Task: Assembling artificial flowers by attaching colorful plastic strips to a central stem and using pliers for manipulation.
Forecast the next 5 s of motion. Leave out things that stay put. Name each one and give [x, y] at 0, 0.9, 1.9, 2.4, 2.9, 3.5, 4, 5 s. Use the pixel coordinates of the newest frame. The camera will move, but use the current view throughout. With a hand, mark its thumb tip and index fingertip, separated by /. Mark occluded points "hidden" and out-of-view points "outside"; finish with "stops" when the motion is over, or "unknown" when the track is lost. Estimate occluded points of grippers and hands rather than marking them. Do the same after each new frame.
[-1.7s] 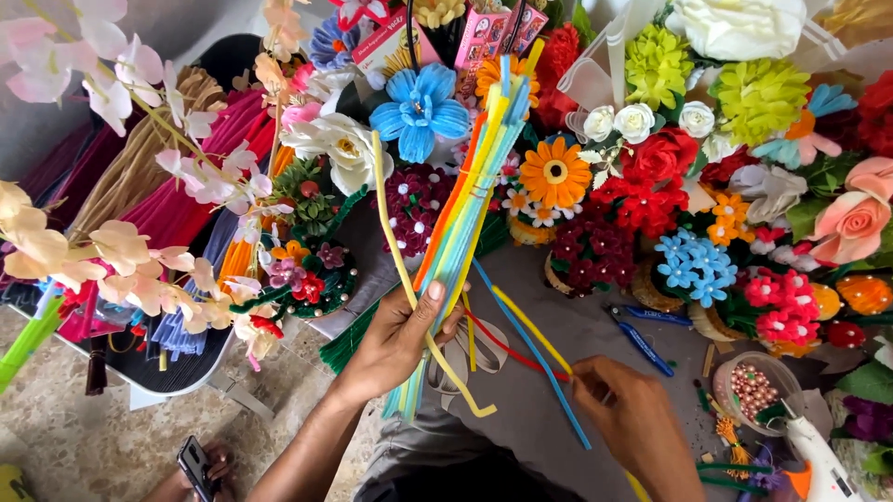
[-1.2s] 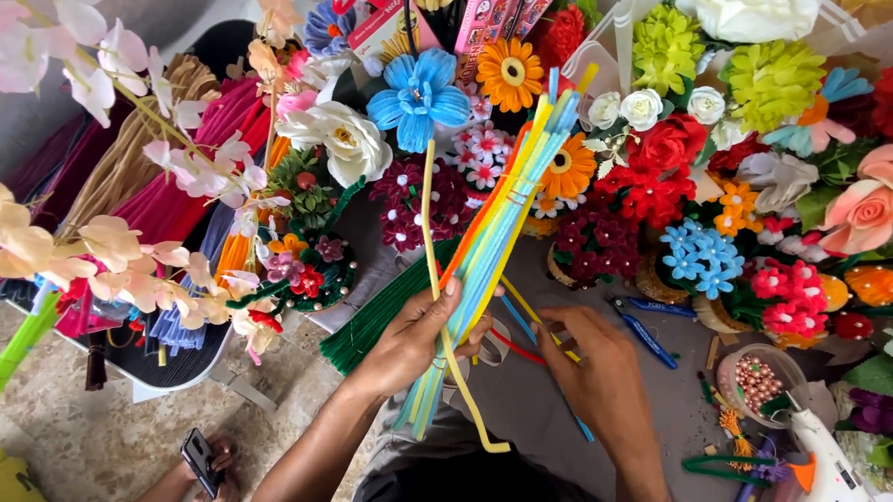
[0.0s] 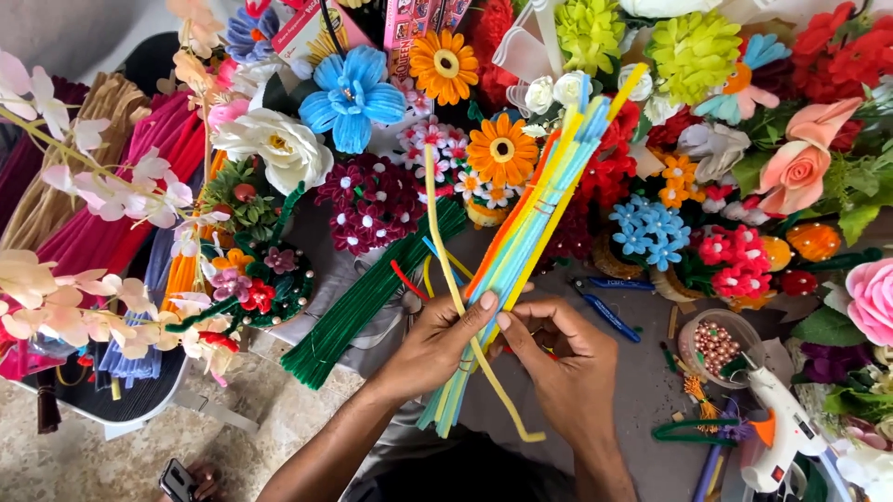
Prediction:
bundle of multicolored pipe cleaners: [519, 251] [454, 228] [497, 256] [506, 259] [514, 265] [518, 267] [520, 269] [520, 276]
left hand: [494, 303]/[529, 288] [435, 287]/[476, 271] [480, 302]/[484, 321] [480, 306]/[503, 280] [490, 314]/[500, 279] [494, 315]/[512, 280] [498, 316]/[521, 278] [494, 316]/[523, 283]
right hand: [505, 320]/[503, 314] [528, 333]/[523, 321] [471, 384]/[470, 379] [497, 340]/[494, 331] [502, 329]/[505, 318] [504, 326]/[502, 328] [510, 327]/[511, 327] [522, 329]/[512, 324]

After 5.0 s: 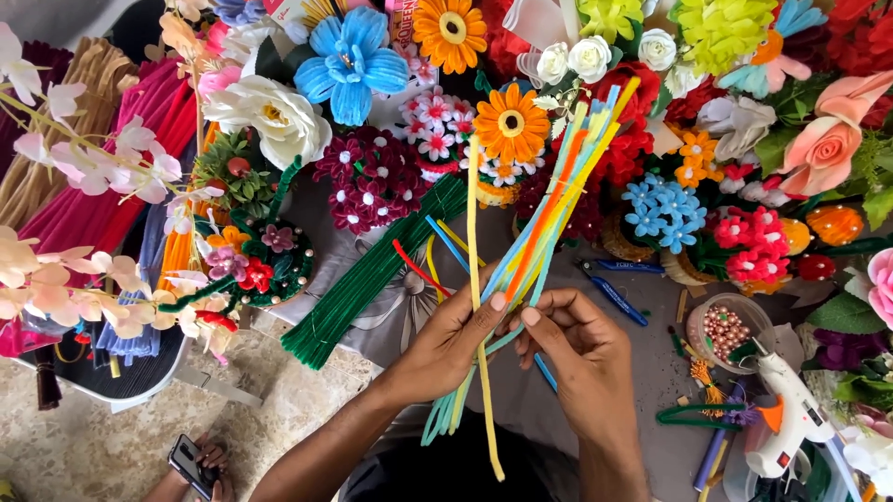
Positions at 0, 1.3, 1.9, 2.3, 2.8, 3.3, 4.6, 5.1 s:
bundle of multicolored pipe cleaners: [530, 258] [511, 247] [506, 251] [469, 279] [336, 381] [315, 395] [63, 167] [160, 143]
left hand: [503, 300]/[533, 265] [478, 302]/[499, 250] [473, 313]/[496, 261] [438, 347]/[464, 291] [304, 457]/[320, 390] [299, 485]/[305, 443] [101, 178]/[38, 139] [125, 171]/[86, 170]
right hand: [531, 313]/[521, 308] [534, 314]/[523, 304] [505, 320]/[506, 307] [453, 344]/[454, 334] [417, 423]/[420, 428] [264, 485]/[280, 473] unknown

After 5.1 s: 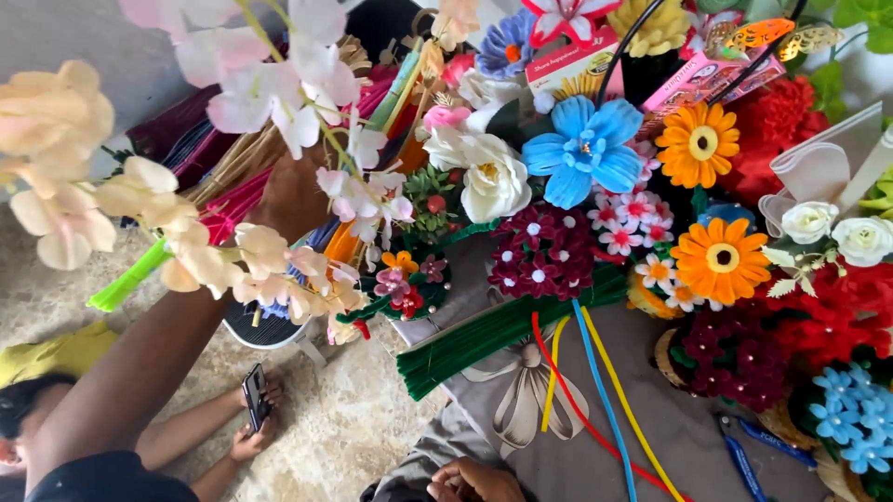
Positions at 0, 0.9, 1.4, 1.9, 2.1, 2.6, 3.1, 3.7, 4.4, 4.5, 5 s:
bundle of multicolored pipe cleaners: [366, 146] [358, 167] [358, 167] [358, 167] [358, 167] [358, 167] [358, 167] hidden hidden hidden hidden
red pipe cleaner: [586, 421] [586, 421] [598, 411] [542, 370] [518, 354] [492, 389] [566, 448] outside outside outside [658, 492]
blue pipe cleaner: [608, 407] [608, 407] [608, 407] [597, 402] [599, 413] [578, 422] [561, 381] [599, 405] stops
long yellow pipe cleaner: [627, 409] [627, 409] [627, 409] [597, 394] [604, 417] [560, 444] [528, 392] [552, 391] stops
left hand: [333, 165]/[305, 154] [389, 468]/[403, 467] [630, 443]/[637, 411] [594, 401]/[602, 401] [566, 399]/[572, 404] [530, 424]/[549, 422] [625, 485]/outside outside outside outside outside
right hand: [430, 482]/[434, 481] [588, 429]/[596, 419] [636, 444]/[628, 435] [620, 476]/[627, 452] [608, 488]/[622, 457] [553, 452]/[567, 424] [541, 416]/[568, 383] outside outside outside outside

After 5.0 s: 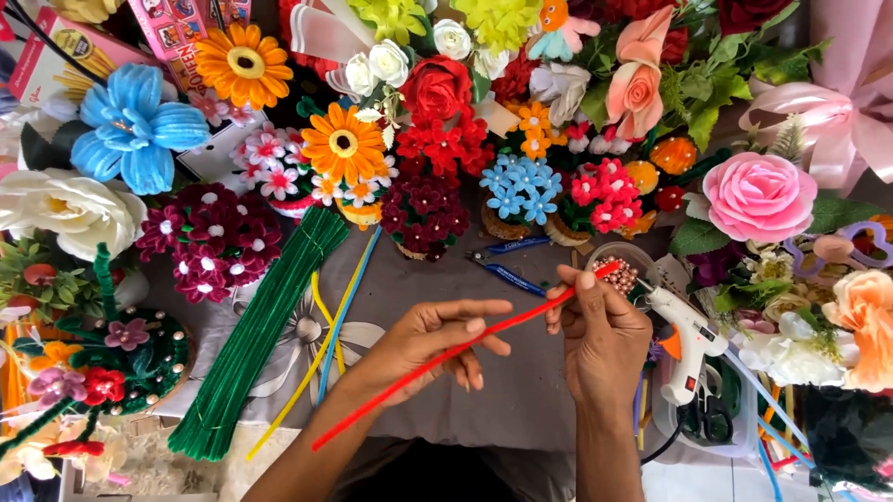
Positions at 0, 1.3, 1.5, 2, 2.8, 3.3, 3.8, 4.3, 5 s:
red pipe cleaner: [460, 347] [519, 255] [518, 266] [522, 267] [531, 274] [530, 267] [535, 274] [533, 274] [540, 281]
left hand: [478, 326]/[507, 305] [531, 307]/[540, 299] [527, 311]/[534, 301] [518, 303]/[523, 301] [511, 314]/[516, 305] [516, 308]/[520, 318] [509, 315]/[514, 317] [508, 323]/[514, 315] [514, 325]/[519, 325]
right hand: [585, 279]/[561, 270] [544, 332]/[546, 289] [531, 332]/[523, 334] [509, 337]/[503, 332] [508, 303]/[505, 301] [519, 296]/[515, 299] [527, 290]/[522, 291] [528, 289]/[524, 290] [525, 307]/[522, 304]

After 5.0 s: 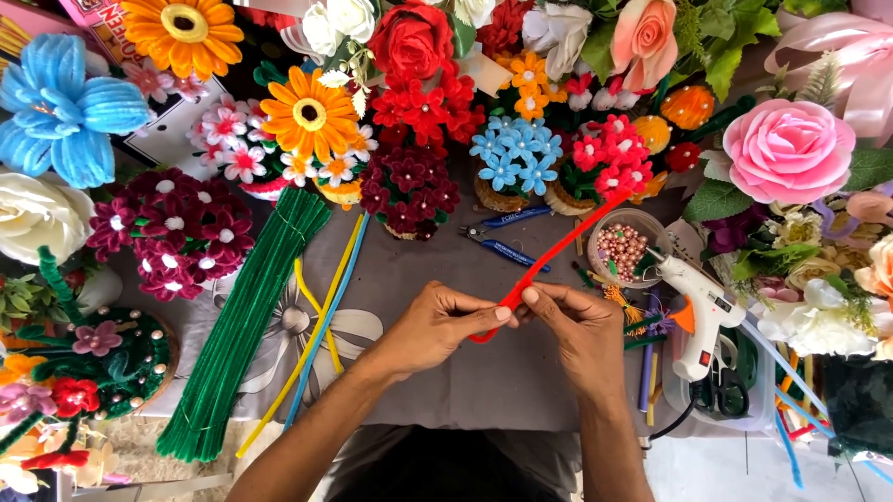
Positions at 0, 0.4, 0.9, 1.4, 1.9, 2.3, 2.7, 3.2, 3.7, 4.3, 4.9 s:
red pipe cleaner: [541, 262] [545, 280] [545, 282] [491, 332] [531, 309] [504, 329] [486, 334] [481, 331] [489, 331] [492, 317] [488, 322]
left hand: [514, 314]/[520, 312] [514, 326]/[519, 324] [497, 313]/[501, 323] [488, 335]/[430, 356] [460, 307]/[476, 279] [470, 299]/[490, 300] [459, 288]/[475, 281] [458, 288]/[469, 267] [457, 281]/[465, 261] [435, 271]/[462, 268] [443, 274]/[455, 267]
right hand: [526, 291]/[522, 288] [522, 302]/[520, 302] [517, 312]/[512, 305] [508, 348]/[494, 322] [533, 327]/[528, 310] [509, 341]/[501, 331] [493, 346]/[485, 340] [487, 342]/[477, 332] [476, 341]/[484, 315] [491, 334]/[495, 316] [489, 339]/[491, 322]

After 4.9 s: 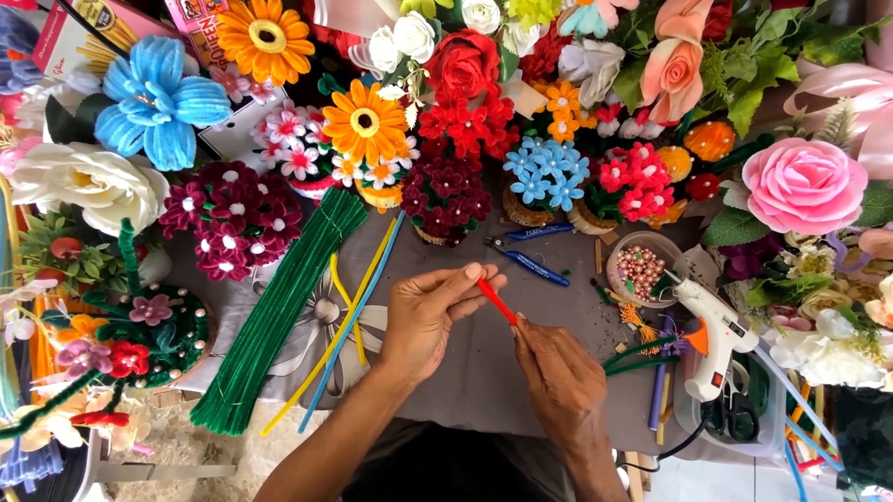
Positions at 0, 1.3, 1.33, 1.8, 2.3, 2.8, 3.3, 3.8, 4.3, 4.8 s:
red pipe cleaner: [513, 321] [515, 324] [515, 324] [515, 321] [525, 308] [537, 325] [540, 335] [540, 325] [525, 305] [521, 303]
left hand: [475, 273]/[486, 268] [492, 281]/[502, 269] [492, 281]/[502, 269] [490, 276]/[500, 265] [504, 290]/[512, 280] [507, 290]/[516, 299] [514, 298]/[519, 304] [527, 312]/[531, 302] [532, 321]/[537, 313] [530, 311]/[537, 308]
right hand: [513, 336]/[516, 321] [515, 341]/[519, 322] [515, 340]/[519, 322] [516, 338]/[520, 320] [530, 343]/[543, 315] [545, 374]/[554, 335] [546, 352]/[551, 340] [550, 335]/[554, 318] [539, 341]/[540, 319] [535, 341]/[534, 318]

